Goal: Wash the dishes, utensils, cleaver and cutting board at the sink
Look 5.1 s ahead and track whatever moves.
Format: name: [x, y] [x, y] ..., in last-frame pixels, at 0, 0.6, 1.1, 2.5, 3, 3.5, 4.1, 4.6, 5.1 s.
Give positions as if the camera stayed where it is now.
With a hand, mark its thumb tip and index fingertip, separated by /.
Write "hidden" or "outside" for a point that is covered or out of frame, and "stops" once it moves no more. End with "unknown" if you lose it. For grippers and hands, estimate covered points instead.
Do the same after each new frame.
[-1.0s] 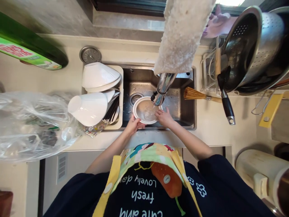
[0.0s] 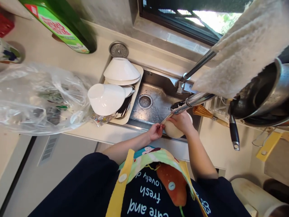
cream ceramic pot: [174, 125] [173, 123] [158, 115] [160, 120] stops
left hand: [161, 126]/[162, 124] [162, 127]/[167, 125] [152, 124]/[148, 114] [153, 129]/[148, 115] stops
right hand: [168, 117]/[169, 114] [171, 123]/[173, 121] [163, 129]/[162, 121] [161, 115]/[156, 111] [157, 129]/[156, 130] [157, 131]/[155, 132] [155, 130]/[154, 131] [152, 125]/[150, 124] [153, 127]/[150, 127]

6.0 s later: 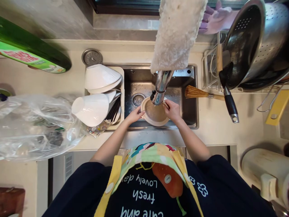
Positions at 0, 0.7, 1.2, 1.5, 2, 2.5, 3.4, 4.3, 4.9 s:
cream ceramic pot: [155, 112] [159, 112] [159, 111] [159, 105] [159, 106] [161, 112] [157, 113] [161, 114] [159, 111]
left hand: [146, 112]/[144, 105] [152, 115]/[148, 105] [152, 117]/[146, 106] [154, 112]/[149, 105] [153, 115]/[147, 105] [153, 119]/[146, 106] [152, 121]/[145, 107] [154, 124]/[149, 108] [151, 120]/[149, 111]
right hand: [164, 106]/[163, 106] [160, 113]/[157, 112] [155, 112]/[154, 112] [171, 86]/[168, 84] [167, 92]/[163, 90] [150, 117]/[148, 115] [157, 112]/[156, 108] [152, 123]/[149, 122] [168, 111]/[171, 104]

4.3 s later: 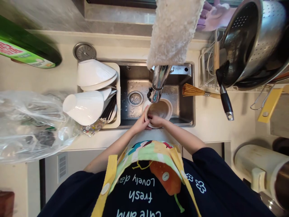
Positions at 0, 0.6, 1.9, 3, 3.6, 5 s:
cream ceramic pot: [158, 112] [156, 109] [157, 109] [157, 106] [145, 121] [146, 114]
left hand: [151, 122]/[146, 106] [149, 118]/[146, 109] [146, 112]/[152, 110] unknown
right hand: [149, 121]/[147, 120] [166, 108]/[168, 102] [166, 108]/[161, 99] [166, 111]/[169, 103] [150, 121]/[149, 122] [148, 110]/[146, 108]

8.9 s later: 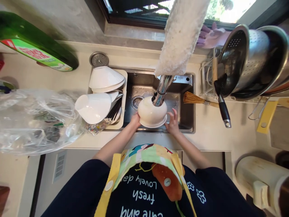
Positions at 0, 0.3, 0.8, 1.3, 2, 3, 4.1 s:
cream ceramic pot: [152, 112] [155, 118] [160, 120] [247, 109] outside outside outside
left hand: [141, 110]/[142, 108] [144, 111]/[144, 108] [153, 117]/[153, 113] [244, 98]/[245, 87] outside outside [160, 104]/[158, 92]
right hand: [165, 120]/[167, 114] [165, 118]/[165, 117] [172, 119]/[172, 119] [280, 122]/[278, 115] outside outside [170, 90]/[168, 89]

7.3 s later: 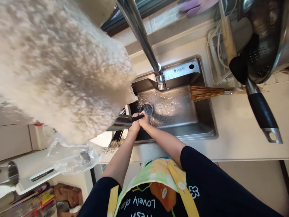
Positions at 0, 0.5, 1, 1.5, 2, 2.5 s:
chrome pull-out faucet spray head: [142, 117] [139, 113] [138, 110] [138, 114] stops
left hand: [140, 117]/[139, 114] [139, 113]/[138, 110] [137, 109]/[136, 106] [137, 113]/[137, 110] [137, 114]/[136, 112] [135, 112]/[135, 109]
right hand: [138, 116]/[140, 116] [136, 112]/[138, 112] [136, 109]/[137, 109] [137, 112]/[137, 112] [136, 113]/[136, 114] [135, 111]/[135, 112]

